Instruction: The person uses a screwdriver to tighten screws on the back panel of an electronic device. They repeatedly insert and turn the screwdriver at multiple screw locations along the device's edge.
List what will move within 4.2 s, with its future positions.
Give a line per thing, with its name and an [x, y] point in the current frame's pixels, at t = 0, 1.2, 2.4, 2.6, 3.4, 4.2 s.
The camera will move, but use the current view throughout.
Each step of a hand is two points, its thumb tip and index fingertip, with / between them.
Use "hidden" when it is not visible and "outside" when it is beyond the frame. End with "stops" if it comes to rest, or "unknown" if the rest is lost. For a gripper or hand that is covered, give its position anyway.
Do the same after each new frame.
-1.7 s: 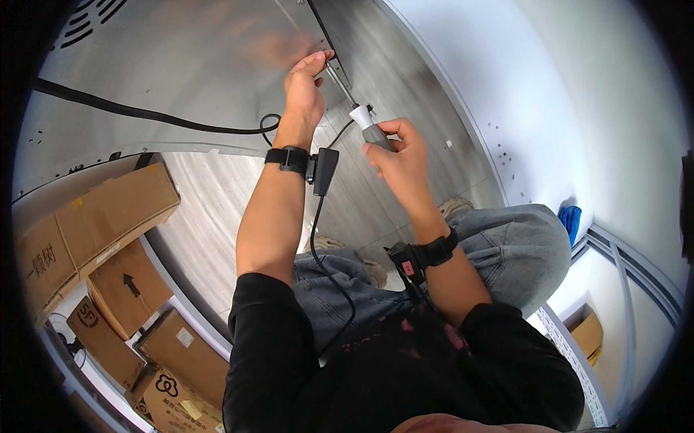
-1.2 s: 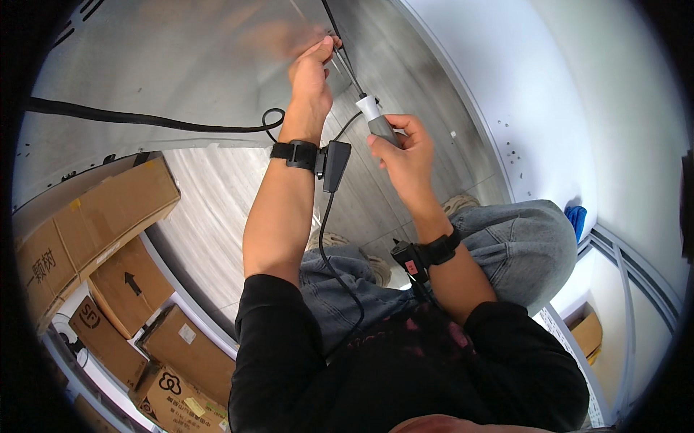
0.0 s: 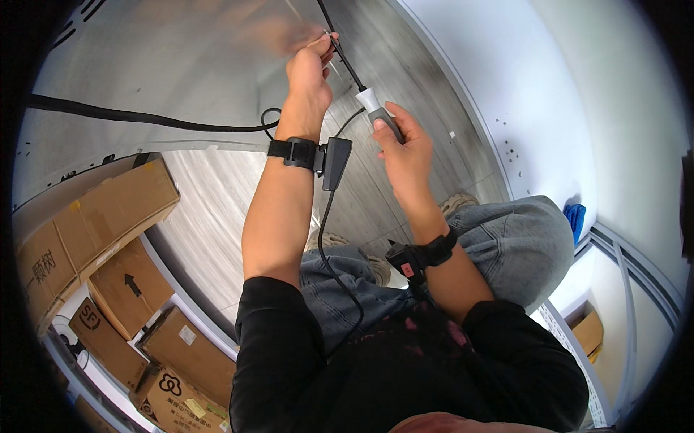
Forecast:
left hand: [324, 38]/[329, 34] [328, 42]/[336, 36] [329, 42]/[339, 36] [330, 42]/[339, 35] [337, 43]/[347, 39] [344, 43]/[360, 47]
right hand: [376, 124]/[387, 112] [388, 125]/[396, 122] [402, 124]/[391, 131] [392, 121]/[388, 128] [385, 115]/[385, 122] [387, 104]/[396, 113]

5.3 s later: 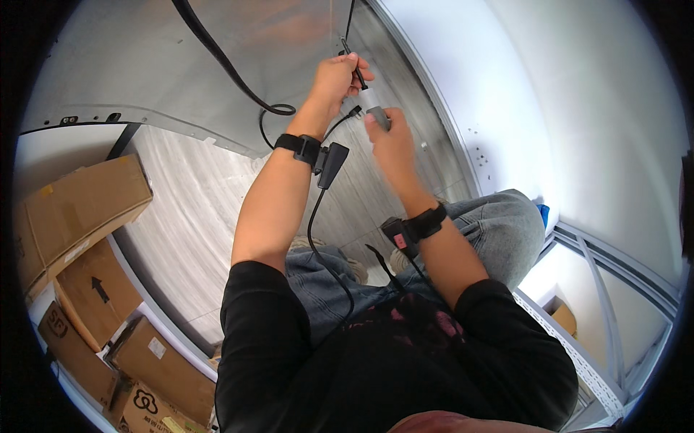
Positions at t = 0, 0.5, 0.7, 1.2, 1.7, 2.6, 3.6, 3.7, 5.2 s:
screwdriver with gray and white handle: [368, 96] [368, 95] [367, 96] [371, 94] [368, 94] [368, 95] [554, 128] [558, 130] [533, 134]
left hand: [354, 55]/[366, 65] [355, 59]/[368, 66] [355, 61]/[369, 67] [358, 60]/[369, 67] [356, 60]/[366, 66] [359, 65]/[367, 69] [441, 118]/[440, 114] [442, 124]/[441, 118] [475, 161]/[472, 157]
right hand: [371, 113]/[376, 119] [383, 110]/[378, 117] [386, 109]/[372, 120] [387, 108]/[378, 119] [378, 110]/[378, 115] [374, 110]/[368, 124] [562, 82]/[559, 104] [558, 89]/[555, 109] [536, 147]/[528, 146]

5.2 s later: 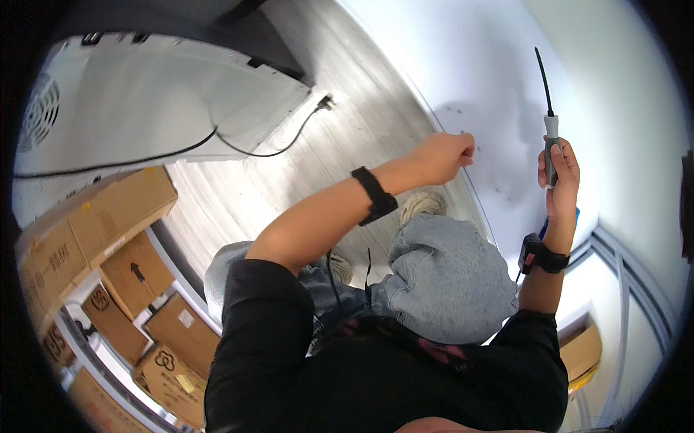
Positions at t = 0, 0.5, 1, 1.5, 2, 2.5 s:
screwdriver with gray and white handle: [551, 122] [376, 87] [254, 141] [224, 174] [232, 180] [238, 182]
small metal screw: hidden hidden [210, 177] [196, 177] [200, 171] [215, 174]
left hand: [468, 160]/[465, 154] [296, 148]/[297, 146] [207, 181]/[216, 182] [190, 174]/[197, 173] [193, 169]/[201, 170] [210, 169]/[216, 172]
right hand: [555, 143]/[545, 140] [396, 98]/[400, 98] [270, 144]/[281, 130] [230, 182]/[244, 172] [238, 191]/[249, 183] [248, 193]/[250, 177]

